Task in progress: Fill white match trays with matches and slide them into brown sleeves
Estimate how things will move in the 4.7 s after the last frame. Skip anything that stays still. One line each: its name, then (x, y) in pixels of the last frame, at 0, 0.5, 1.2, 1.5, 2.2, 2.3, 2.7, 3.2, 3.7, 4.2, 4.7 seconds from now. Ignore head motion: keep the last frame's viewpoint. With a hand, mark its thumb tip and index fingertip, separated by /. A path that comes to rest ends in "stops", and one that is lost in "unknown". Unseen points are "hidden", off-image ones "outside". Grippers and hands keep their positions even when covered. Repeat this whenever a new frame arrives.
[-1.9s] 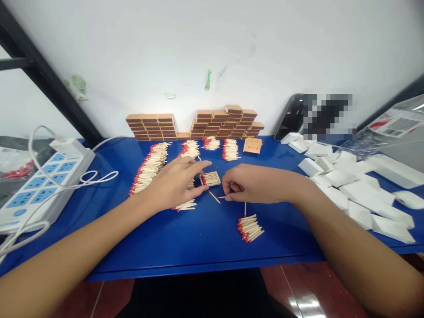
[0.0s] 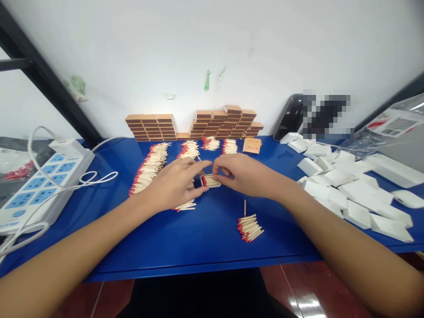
white match tray: (211, 181) (211, 182) (211, 182) (211, 181) (210, 181) (210, 178) (206, 166) (207, 167) (205, 164) (206, 168) hidden
brown matchbox sleeve: (252, 145) (252, 145) (252, 145) (252, 145) (252, 145) (252, 146) (231, 157) (225, 162) (223, 160) (223, 162) (210, 185)
left hand: (207, 188)/(211, 166) (208, 189)/(207, 186) (208, 189)/(210, 179) (208, 190)/(207, 183) (207, 189)/(200, 181) (207, 186)/(202, 178) (205, 174)/(199, 166) (206, 174)/(200, 165) (207, 172)/(201, 163) (207, 179)/(206, 161) (211, 211)/(213, 167)
right hand: (217, 177)/(220, 180) (241, 154)/(242, 156) (221, 175)/(223, 176) (230, 167)/(237, 169) (251, 153)/(254, 145) (252, 155)/(257, 150) (234, 167)/(230, 156) (228, 170)/(221, 160) (225, 170)/(220, 159) (227, 172)/(218, 161) (218, 195)/(200, 180)

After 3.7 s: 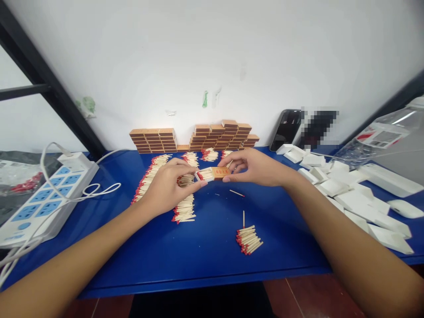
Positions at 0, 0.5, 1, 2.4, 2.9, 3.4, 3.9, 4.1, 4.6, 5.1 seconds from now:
brown matchbox sleeve: (221, 172) (221, 174) (209, 197) (247, 171) stops
white match tray: hidden hidden hidden hidden (214, 200) (214, 199) (208, 186) (208, 185) (212, 190) (211, 192)
bunch of red-tipped matches: (248, 240) (248, 240) (248, 240) (248, 240) (248, 240) (241, 232) (227, 182) (220, 186) (218, 185) (213, 192)
left hand: (206, 184)/(201, 175) (207, 190)/(206, 173) (210, 223)/(212, 178) (205, 189)/(206, 183) (213, 209)/(210, 187) (210, 212)/(207, 199) (204, 196)/(203, 187) (204, 195)/(204, 185) (206, 198)/(207, 188) (206, 199)/(206, 189)
right hand: (224, 182)/(219, 170) (225, 184)/(216, 172) (217, 206)/(200, 192) unknown

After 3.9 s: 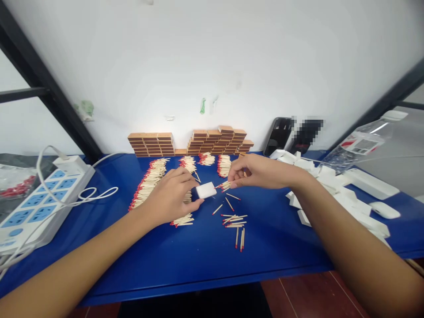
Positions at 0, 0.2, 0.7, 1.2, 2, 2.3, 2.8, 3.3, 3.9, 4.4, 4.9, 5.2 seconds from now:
white match tray: (206, 190) (206, 189) (210, 194) (209, 195) (211, 194) (210, 194) (210, 193) (210, 196) (211, 195) (209, 197) (209, 197) (213, 199)
bunch of red-tipped matches: (225, 185) (218, 190) (216, 189) (211, 195) (218, 180) (221, 176) (216, 187) (212, 193) (213, 192) (208, 201) (207, 202) (213, 188)
left hand: (202, 199)/(202, 191) (202, 198)/(202, 189) (204, 202)/(205, 191) (204, 203)/(205, 193) (205, 201)/(206, 190) (203, 201)/(206, 189) (204, 201)/(206, 190) (205, 202)/(207, 192) (207, 202)/(208, 192) (207, 205)/(207, 197) (207, 205)/(207, 200) (207, 204)/(208, 197)
right hand: (229, 189)/(234, 189) (221, 192)/(223, 191) (218, 193)/(220, 192) (211, 199)/(215, 198) (221, 183)/(226, 188) (224, 178)/(229, 183) (220, 190)/(222, 194) (217, 195)/(215, 198) (217, 195)/(217, 198) (213, 206)/(217, 206) (212, 205)/(215, 205) (216, 191)/(220, 193)

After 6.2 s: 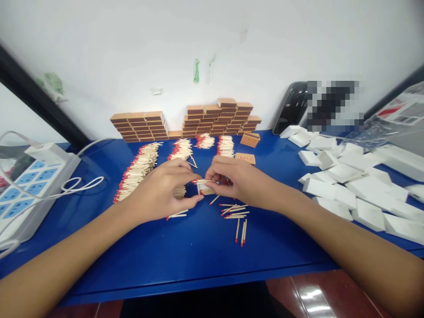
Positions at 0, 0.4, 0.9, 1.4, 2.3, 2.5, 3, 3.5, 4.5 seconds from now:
white match tray: (206, 187) (206, 186) (206, 186) (206, 186) (205, 182) (201, 178) stops
red-tipped match: (230, 192) (230, 192) (230, 192) (230, 192) (230, 192) (230, 192) (231, 192) (219, 187) (204, 184)
left hand: (201, 195)/(201, 188) (200, 195)/(202, 184) (200, 194)/(203, 183) (199, 194)/(202, 184) (198, 190)/(200, 180) (197, 187)/(196, 177) stops
right hand: (207, 184)/(212, 186) (212, 186)/(214, 187) (213, 186)/(213, 188) (212, 186)/(212, 187) (224, 178)/(231, 182) (233, 186)/(236, 189) (232, 194)/(227, 193) (224, 187)/(227, 190) (212, 184)/(219, 189)

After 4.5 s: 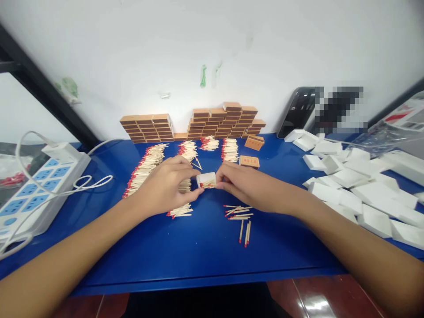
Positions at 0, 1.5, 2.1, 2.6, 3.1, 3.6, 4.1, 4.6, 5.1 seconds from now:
few red-tipped matches: hidden (236, 208) (236, 208) (233, 210) (228, 197) (229, 193) (223, 195) (222, 187) (216, 177)
right hand: (218, 185)/(224, 190) (232, 186)/(233, 185) (234, 197)/(238, 196) (233, 215)/(239, 210) (234, 201)/(237, 202) (242, 196)/(246, 194) (226, 200)/(232, 198) (228, 188)/(234, 192) (225, 176)/(228, 180)

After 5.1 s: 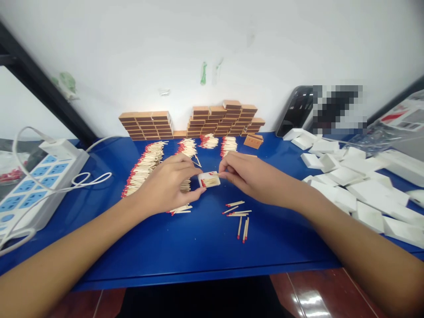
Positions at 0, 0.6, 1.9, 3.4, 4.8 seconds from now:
few red-tipped matches: (215, 174) (211, 175) (210, 182) hidden hidden
pair of red-tipped matches: (233, 207) (233, 207) (233, 207) (229, 207) (221, 200)
right hand: (224, 173)/(226, 177) (218, 174)/(221, 178) (217, 181)/(217, 184) (234, 205)/(236, 203) (226, 198)/(232, 202)

